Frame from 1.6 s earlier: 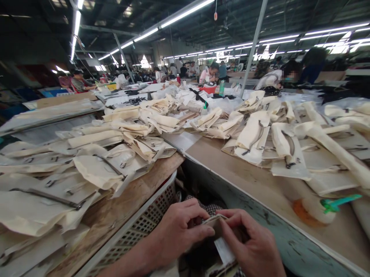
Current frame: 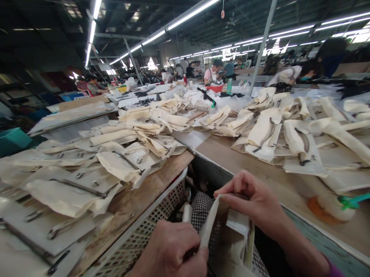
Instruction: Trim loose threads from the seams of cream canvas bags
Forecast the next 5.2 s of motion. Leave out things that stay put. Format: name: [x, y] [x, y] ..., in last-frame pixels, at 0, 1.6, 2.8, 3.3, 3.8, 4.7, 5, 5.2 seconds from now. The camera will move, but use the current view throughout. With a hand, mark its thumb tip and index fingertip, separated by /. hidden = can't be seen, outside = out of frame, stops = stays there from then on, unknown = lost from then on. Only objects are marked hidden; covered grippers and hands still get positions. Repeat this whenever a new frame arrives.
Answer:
cream canvas bag: [227, 242] [222, 235] [229, 245] [230, 241] [230, 245] [225, 238] stops
left hand: [202, 243]/[188, 264] [207, 206]/[221, 199] [234, 214]/[230, 216] [232, 213]/[228, 215] [228, 212]/[224, 216] [229, 206]/[228, 211] stops
right hand: [222, 195]/[240, 194] [241, 247]/[248, 223] [250, 238]/[249, 232] [251, 237]/[247, 240] [245, 246]/[246, 233] [248, 238]/[240, 223] [242, 238]/[236, 218] [241, 238]/[237, 219]

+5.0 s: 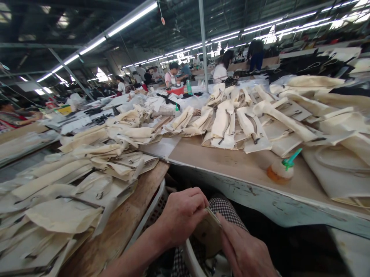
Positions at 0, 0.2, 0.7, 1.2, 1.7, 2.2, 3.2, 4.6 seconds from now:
cream canvas bag: [207, 248] [207, 247] [205, 249] [197, 248] [195, 243] [195, 236] [193, 241] [194, 239]
left hand: [203, 211]/[202, 218] [203, 212]/[203, 219] [204, 214]/[202, 220] [199, 225]/[194, 229] [192, 211]/[191, 217] [192, 208]/[192, 213] [188, 210]/[190, 216] [188, 211]/[186, 221]
right hand: [225, 237]/[217, 218] [224, 238]/[217, 219] [218, 225]/[209, 225] [211, 236]/[197, 222] [210, 229]/[199, 221] [207, 218]/[201, 212] [206, 217]/[202, 219] [200, 212]/[205, 217]

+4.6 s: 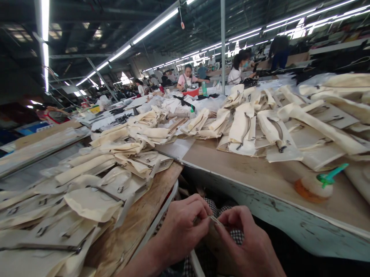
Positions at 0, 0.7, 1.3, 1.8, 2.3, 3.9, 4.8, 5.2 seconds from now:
cream canvas bag: [212, 250] [207, 254] [199, 250] [194, 258] [198, 259] outside [218, 266] [209, 262]
left hand: [205, 218]/[204, 229] [203, 221]/[202, 231] [195, 237]/[196, 222] [190, 234]/[194, 228] [191, 229]/[195, 237] [218, 261]/[218, 247] [205, 249]/[209, 247] [201, 247]/[206, 239]
right hand: [219, 222]/[224, 227] [215, 229]/[204, 230] [209, 231]/[196, 223] [208, 239]/[196, 226] [210, 242]/[198, 226] unknown

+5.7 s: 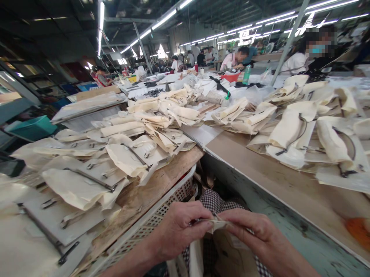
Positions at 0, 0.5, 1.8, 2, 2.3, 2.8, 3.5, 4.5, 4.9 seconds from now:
cream canvas bag: [221, 251] [216, 255] hidden hidden [259, 273] [234, 272] [239, 247] [236, 262] [231, 256]
left hand: [211, 226]/[215, 230] [208, 225]/[213, 229] [205, 220]/[203, 209] [227, 251]/[224, 226] outside/[241, 263] [215, 276]/[216, 256] [227, 250]/[234, 239] [216, 250]/[226, 245] [211, 244]/[224, 234]
right hand: [226, 228]/[216, 228] [216, 227]/[213, 226] unknown

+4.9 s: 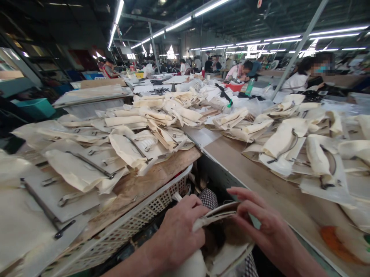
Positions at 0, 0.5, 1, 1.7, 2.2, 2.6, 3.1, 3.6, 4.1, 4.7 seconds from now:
cream canvas bag: [217, 242] [220, 238] [218, 235] [218, 234] [218, 234] [216, 235] [224, 238] [217, 238] [211, 240] [216, 225]
left hand: [200, 232]/[212, 225] [204, 220]/[208, 226] [216, 213]/[210, 213] [223, 210]/[217, 213] [222, 209]/[218, 213] [224, 209]/[217, 212] [204, 220]/[200, 229] [217, 215]/[216, 221] [220, 210]/[218, 213] [222, 201]/[218, 207]
right hand: [239, 213]/[242, 224] [234, 205]/[236, 214] [232, 204]/[231, 210] [238, 210]/[235, 215] [245, 212]/[242, 218] [242, 209]/[241, 215] [238, 205]/[250, 214] [236, 208]/[248, 218] [236, 207]/[250, 218] [231, 226]/[242, 199]

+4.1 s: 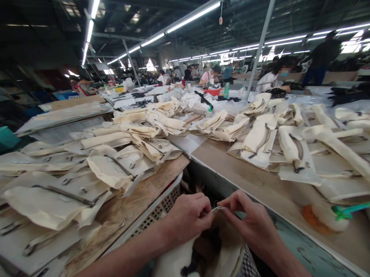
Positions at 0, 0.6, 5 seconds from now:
cream canvas bag: [203, 249] [209, 232] [239, 268]
left hand: [210, 215]/[208, 218] [211, 205]/[209, 212] [219, 219]/[223, 224]
right hand: [224, 208]/[236, 217] [223, 229]/[228, 199] outside/[258, 261]

